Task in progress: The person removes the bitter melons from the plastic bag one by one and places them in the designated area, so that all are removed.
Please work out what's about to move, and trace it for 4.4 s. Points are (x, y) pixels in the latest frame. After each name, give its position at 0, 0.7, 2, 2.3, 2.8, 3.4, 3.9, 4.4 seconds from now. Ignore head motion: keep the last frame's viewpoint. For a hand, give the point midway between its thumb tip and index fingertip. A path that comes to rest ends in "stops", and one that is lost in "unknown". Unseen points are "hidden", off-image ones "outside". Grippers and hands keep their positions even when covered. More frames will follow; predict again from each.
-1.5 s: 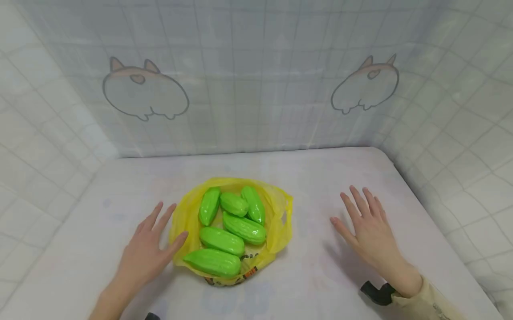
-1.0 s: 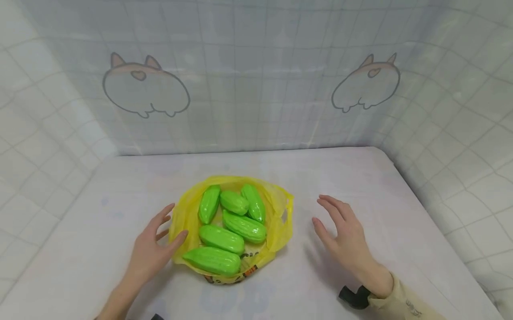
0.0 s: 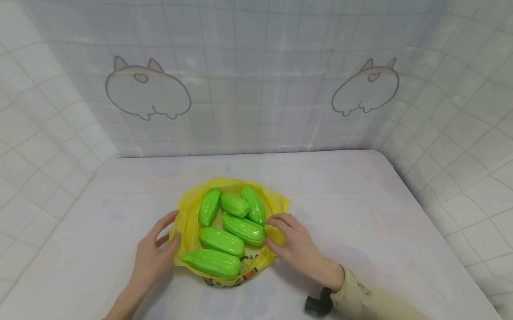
green bitter melon: (244, 230) (244, 229) (261, 227) (266, 225) (280, 219) (298, 209) (308, 200) (317, 201)
right hand: (258, 234) (252, 239) (272, 229) (279, 225) (293, 219) (312, 209) (321, 200) (329, 198)

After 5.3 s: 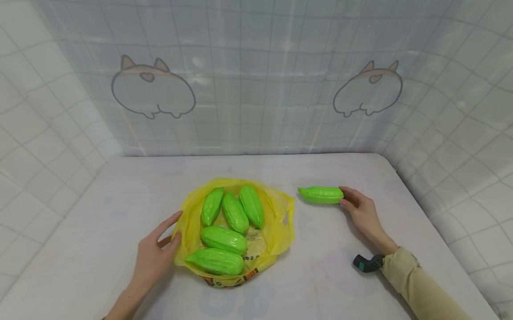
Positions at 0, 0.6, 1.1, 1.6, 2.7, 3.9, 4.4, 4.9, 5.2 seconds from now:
right hand: (335, 194) (332, 197) (330, 198) (332, 194) (283, 205) (250, 214) stops

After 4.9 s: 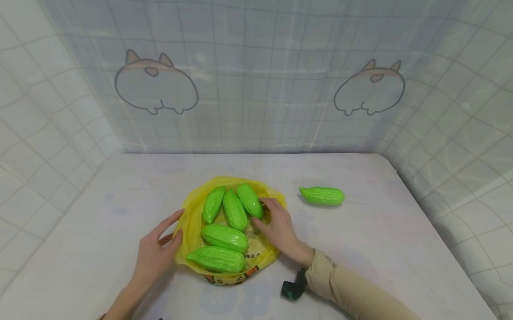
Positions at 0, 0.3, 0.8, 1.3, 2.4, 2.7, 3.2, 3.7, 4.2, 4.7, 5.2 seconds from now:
green bitter melon: (250, 201) (251, 201) (255, 201) (263, 202) (296, 209) (306, 211) (317, 211) (319, 212) stops
right hand: (248, 210) (250, 210) (256, 210) (267, 211) (304, 213) (314, 214) (325, 214) (329, 214) (334, 212) stops

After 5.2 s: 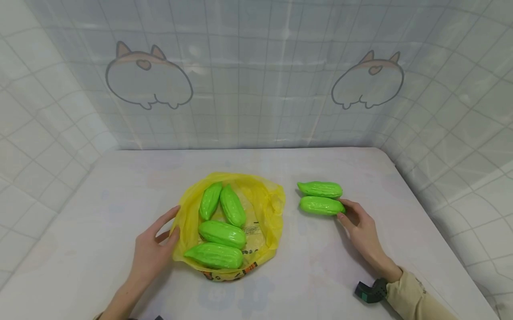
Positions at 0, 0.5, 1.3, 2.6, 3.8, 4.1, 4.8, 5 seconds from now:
right hand: (334, 208) (335, 207) (329, 206) (248, 224) (231, 216) stops

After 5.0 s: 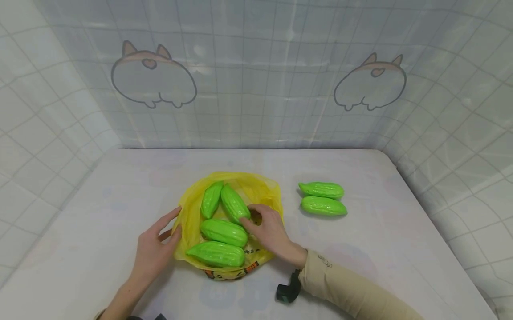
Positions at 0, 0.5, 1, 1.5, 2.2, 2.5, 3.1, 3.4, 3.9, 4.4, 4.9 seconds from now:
green bitter melon: (235, 204) (235, 204) (238, 208) (242, 208) (252, 210) (259, 212) (271, 216) (277, 217) (290, 219) (296, 220) (305, 221)
right hand: (235, 215) (236, 214) (242, 213) (248, 213) (263, 216) (271, 217) (283, 220) (290, 221) (302, 223) (308, 224) (318, 226)

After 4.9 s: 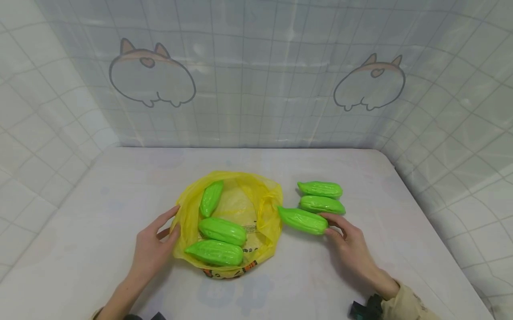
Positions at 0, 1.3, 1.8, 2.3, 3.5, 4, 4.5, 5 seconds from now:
green bitter melon: (304, 220) (319, 222) stops
right hand: (317, 225) (335, 225) (333, 225) (334, 225) (337, 224) (336, 221) (303, 223) (270, 228)

